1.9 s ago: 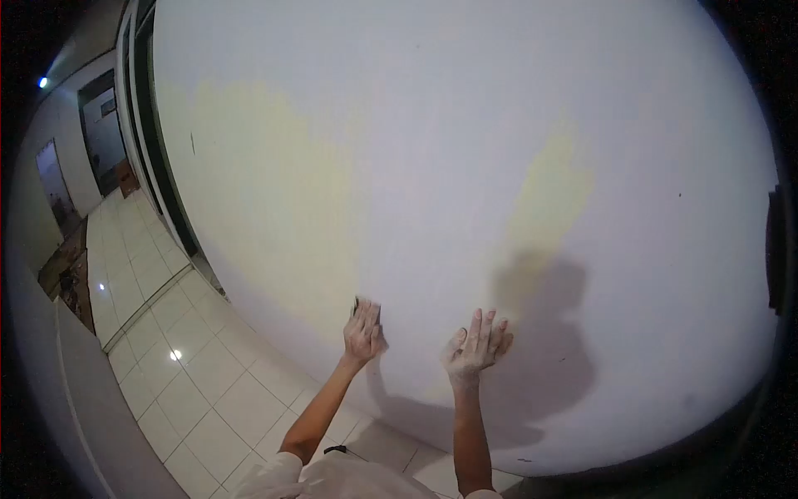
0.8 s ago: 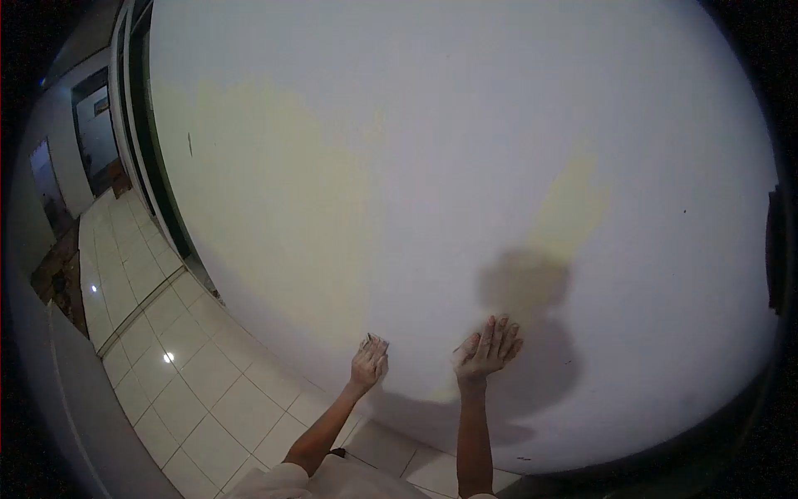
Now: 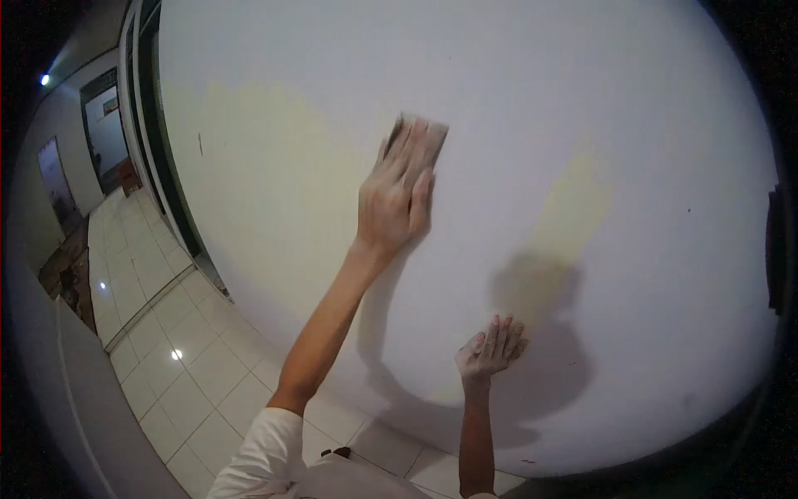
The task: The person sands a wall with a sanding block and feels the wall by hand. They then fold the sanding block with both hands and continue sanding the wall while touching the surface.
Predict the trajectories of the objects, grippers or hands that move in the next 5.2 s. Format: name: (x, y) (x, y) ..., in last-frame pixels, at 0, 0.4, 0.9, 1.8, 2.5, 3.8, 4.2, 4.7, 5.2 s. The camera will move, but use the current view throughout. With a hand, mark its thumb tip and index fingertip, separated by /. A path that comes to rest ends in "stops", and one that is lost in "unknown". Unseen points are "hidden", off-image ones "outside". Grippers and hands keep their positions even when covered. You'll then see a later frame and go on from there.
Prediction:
folded sandpaper sanding block: (419, 137) (413, 149) (385, 344) (440, 61) (392, 343) (444, 74) (442, 112) (455, 93) (471, 96)
left hand: (424, 168)/(435, 129) (418, 183)/(423, 147) (394, 356)/(396, 341) (447, 101)/(451, 59) (398, 357)/(400, 338) (523, 135)/(454, 49) (489, 203)/(446, 143) (471, 147)/(462, 139) (513, 163)/(482, 99)

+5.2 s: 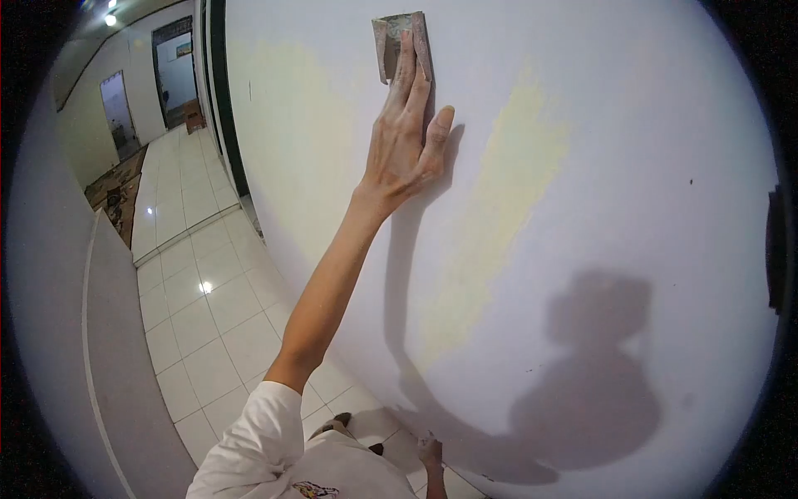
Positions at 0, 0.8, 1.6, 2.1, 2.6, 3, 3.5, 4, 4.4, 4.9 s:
folded sandpaper sanding block: (401, 45) (389, 17) (396, 304) (364, 312) (429, 25) (441, 50) (443, 71) (372, 315) (375, 338) (389, 161)
left hand: (450, 110)/(420, 49) (421, 25)/outside (413, 325)/(417, 306) (364, 308)/(359, 305) (442, 50)/(423, 14) (487, 82)/(468, 29) (457, 91)/(467, 55) (377, 316)/(390, 324) (369, 329)/(383, 330) (402, 174)/(407, 198)
right hand: (420, 441)/(429, 433) (419, 440)/(428, 433) (410, 433)/(417, 428) (479, 410)/(498, 398) (488, 389)/(508, 389) (492, 391)/(504, 390) stops

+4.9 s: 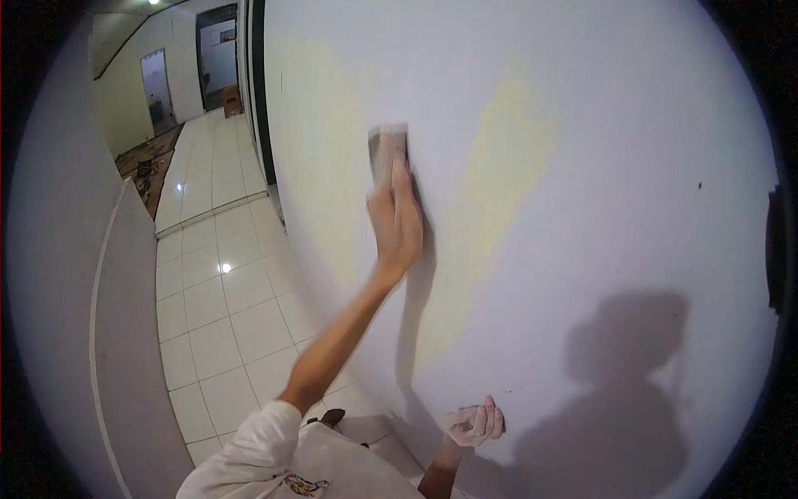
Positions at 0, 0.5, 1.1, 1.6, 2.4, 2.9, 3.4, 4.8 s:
folded sandpaper sanding block: (389, 150) (397, 124) (363, 321) (353, 261) (429, 76) (353, 267) (353, 315) (331, 155)
left hand: (398, 162)/(407, 190) (409, 142)/(401, 115) (359, 312)/(371, 318) (355, 262)/(356, 250) (439, 97)/(442, 81) (356, 269)/(364, 266) (349, 304)/(360, 313) (333, 151)/(344, 165)

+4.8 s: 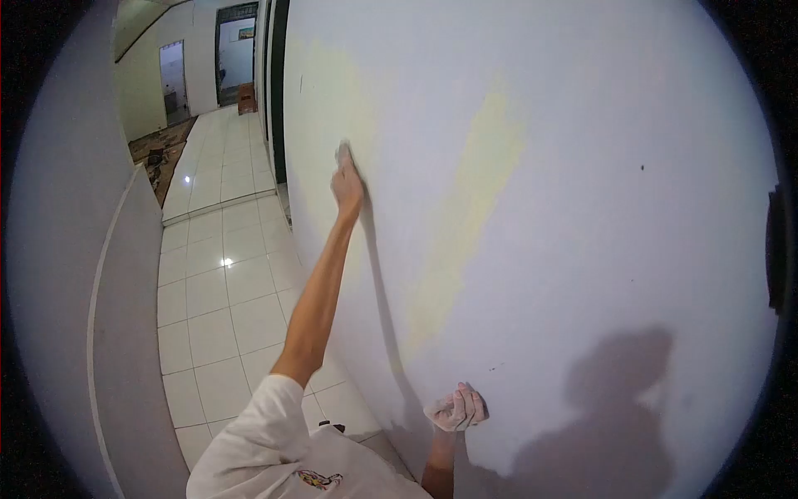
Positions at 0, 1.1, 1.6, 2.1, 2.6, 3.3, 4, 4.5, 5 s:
folded sandpaper sanding block: (344, 155) (347, 214) (364, 111) (346, 237) (347, 294) (357, 105) (372, 78) (348, 252) (347, 296)
left hand: (347, 151)/(355, 165) (349, 210)/(363, 219) (369, 112)/(381, 141) (347, 238)/(352, 243) (344, 285)/(352, 299) (361, 106)/(361, 99) (375, 83)/(381, 117) (351, 255)/(359, 273) (344, 286)/(352, 301)

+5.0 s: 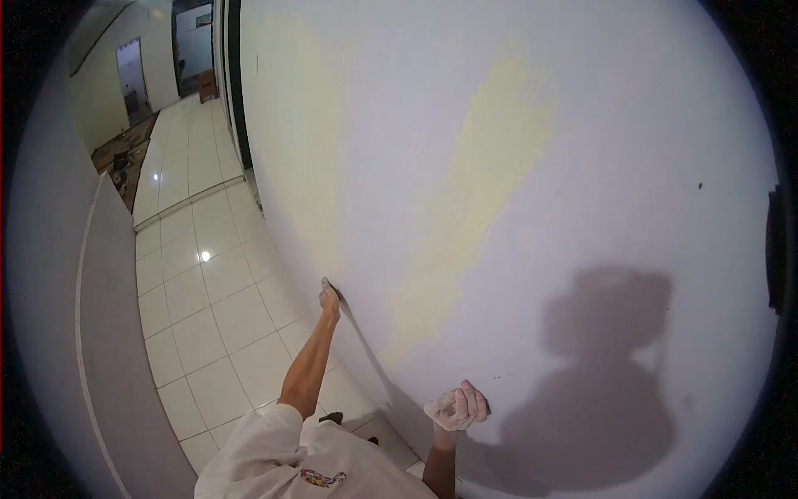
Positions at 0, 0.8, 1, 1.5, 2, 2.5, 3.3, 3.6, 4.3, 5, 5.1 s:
folded sandpaper sanding block: (327, 286) outside (332, 22) (318, 212) (326, 284) (320, 233) (325, 53) (327, 209) (328, 286) (323, 46) (320, 29)
left hand: (323, 276)/(333, 290) outside/(340, 17) (337, 28)/(347, 61) (320, 216)/(329, 237) (323, 278)/(333, 291) (318, 227)/(334, 246) (327, 63)/(331, 98) (333, 223)/(336, 224) (326, 278)/(334, 291) (329, 49)/(336, 54) (325, 35)/(335, 56)

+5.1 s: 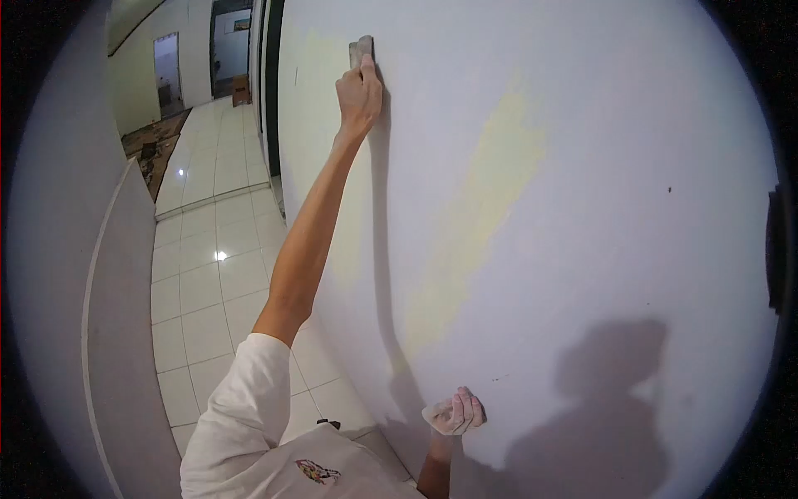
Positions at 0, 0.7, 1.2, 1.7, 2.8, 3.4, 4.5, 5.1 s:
folded sandpaper sanding block: (362, 52) (351, 277) (341, 271) (374, 75) (352, 325) (363, 145) (350, 289) (351, 206)
left hand: (365, 59)/(372, 78) (355, 284)/(365, 299) (339, 264)/(357, 285) (383, 82)/(384, 92) (353, 318)/(355, 328) (366, 152)/(378, 185) (357, 295)/(361, 304) (356, 207)/(372, 233)

